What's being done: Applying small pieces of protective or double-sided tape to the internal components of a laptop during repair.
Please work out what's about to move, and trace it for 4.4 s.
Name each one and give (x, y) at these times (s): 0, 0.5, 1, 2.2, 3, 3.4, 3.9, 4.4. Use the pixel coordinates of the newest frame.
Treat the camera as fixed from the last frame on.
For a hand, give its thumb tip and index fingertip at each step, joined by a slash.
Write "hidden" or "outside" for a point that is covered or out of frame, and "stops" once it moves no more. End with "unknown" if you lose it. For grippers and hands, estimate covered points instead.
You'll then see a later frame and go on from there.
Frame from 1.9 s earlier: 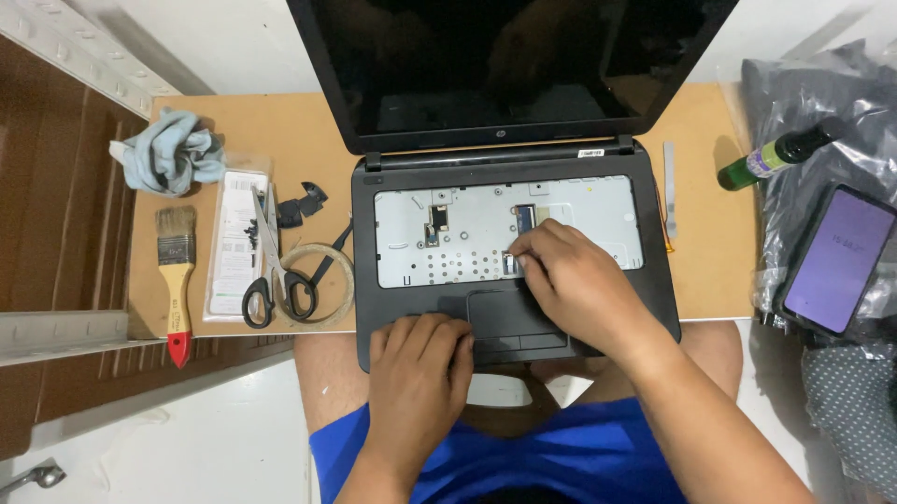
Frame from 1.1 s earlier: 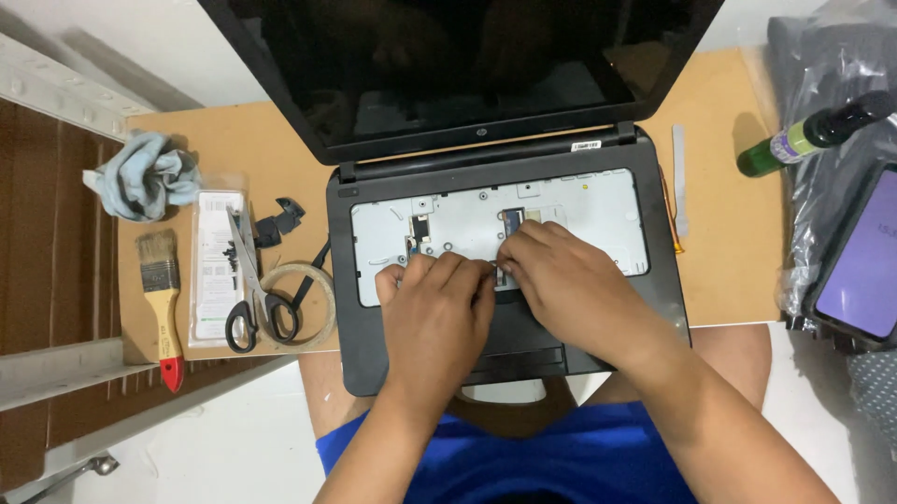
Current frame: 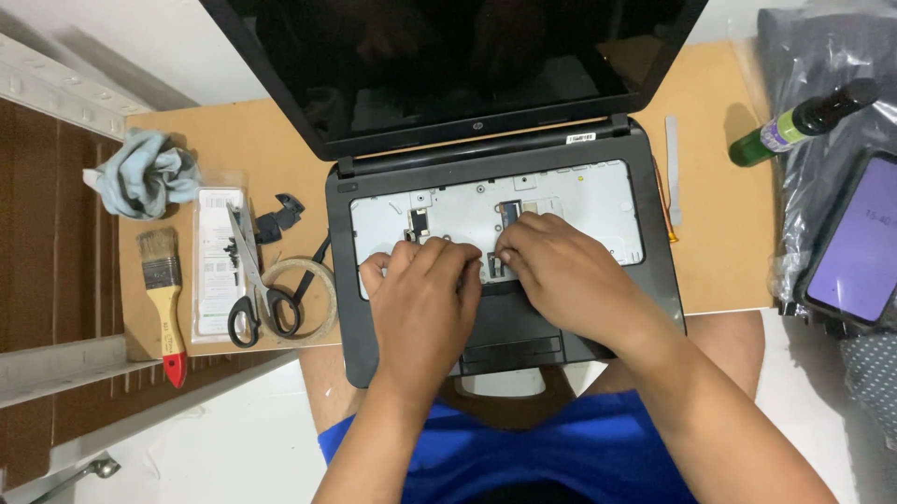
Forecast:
left hand: (471, 261)/(474, 257) (481, 277)/(484, 275) (482, 260)/(485, 266) (487, 258)/(486, 264) (488, 262)/(485, 264) stops
right hand: (512, 254)/(507, 259) (513, 265)/(507, 262) stops

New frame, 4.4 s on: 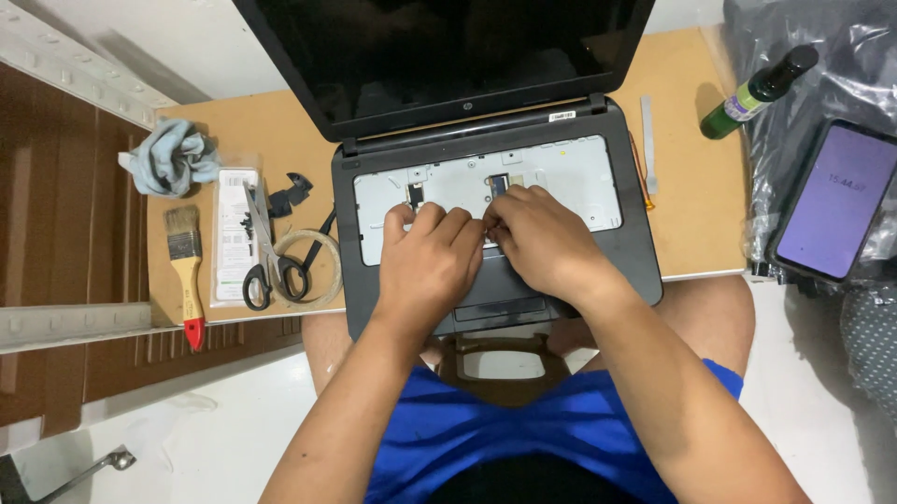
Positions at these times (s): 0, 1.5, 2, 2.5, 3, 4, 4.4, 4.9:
left hand: (479, 228)/(477, 233) (309, 246)/(309, 239) (230, 249)/(232, 243) (274, 236)/(273, 234) (279, 247)/(271, 238) (474, 237)/(484, 213) (471, 234)/(486, 218) (478, 220)/(474, 221)
right hand: (503, 233)/(496, 230) (503, 236)/(497, 227) (533, 235)/(524, 212) (538, 242)/(527, 217) (551, 240)/(540, 207) (503, 240)/(488, 221) (503, 242)/(491, 223) (500, 228)/(493, 215)

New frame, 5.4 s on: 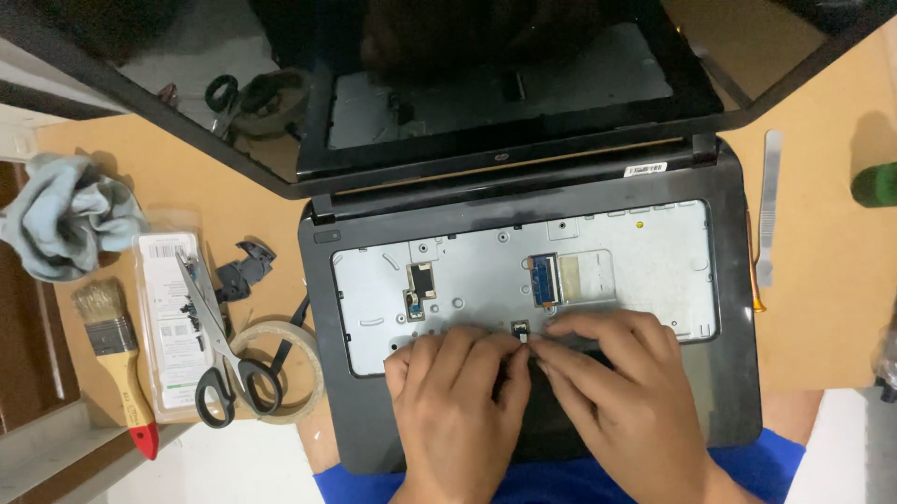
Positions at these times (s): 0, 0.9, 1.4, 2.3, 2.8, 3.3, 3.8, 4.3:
black curved tweezers: (287, 343) (287, 343) (287, 343) (283, 328) (221, 275) (417, 367) (462, 358) (475, 356)
left hand: (521, 343)/(513, 351) (499, 337)/(510, 319) (497, 361)/(521, 343) (288, 327)/(281, 311) (227, 273)/(231, 264) (437, 372)/(428, 353) (468, 363)/(474, 343) (484, 360)/(485, 347)
right hand: (542, 361)/(533, 340) (545, 363)/(541, 334) (546, 360)/(530, 329) (655, 474)/(635, 441) outside (576, 403)/(558, 379) (540, 381)/(519, 368) (542, 378)/(519, 366)

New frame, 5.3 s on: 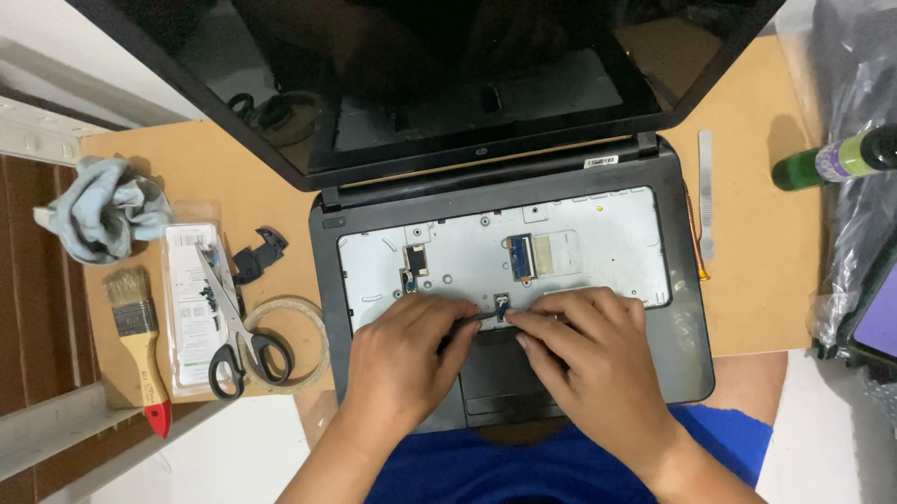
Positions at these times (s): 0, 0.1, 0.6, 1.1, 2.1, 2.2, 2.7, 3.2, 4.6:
black curved tweezers: (464, 321) (463, 319) (441, 311) (444, 311) (469, 383) (474, 395) (437, 326) (443, 309) (448, 302)
left hand: (474, 323)/(474, 312) (472, 322)/(471, 313) (450, 313)/(451, 300) (454, 316)/(455, 302) (485, 393)/(484, 369) (499, 406)/(476, 365) (456, 324)/(444, 319) (461, 307)/(449, 306) (467, 300)/(458, 302)
right hand: (523, 335)/(507, 317) (521, 335)/(510, 312) (514, 344)/(498, 317) (511, 340)/(499, 309) (534, 375)/(515, 349) (540, 382)/(527, 377) (544, 339)/(531, 312) (535, 329)/(514, 317) (532, 327)/(515, 317)

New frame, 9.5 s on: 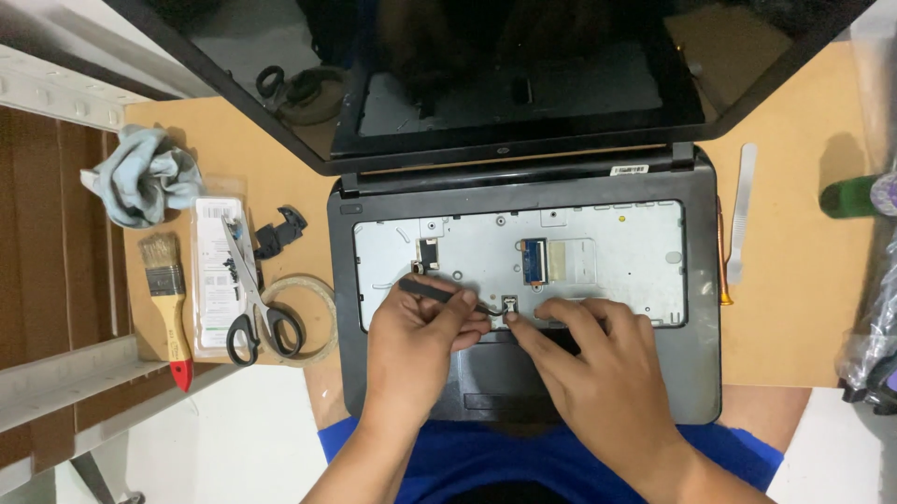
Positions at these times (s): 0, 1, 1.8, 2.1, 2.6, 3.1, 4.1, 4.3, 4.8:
black curved tweezers: (448, 297) (447, 302) (449, 299) (448, 303) (447, 300) (449, 300) (450, 299) (451, 304) (413, 356)
left hand: (470, 293)/(468, 294) (471, 294)/(469, 303) (471, 293)/(467, 302) (470, 295)/(469, 306) (472, 295)/(472, 305) (474, 294)/(470, 302) (474, 294)/(466, 302) (475, 300)/(464, 308) (404, 374)/(421, 346)

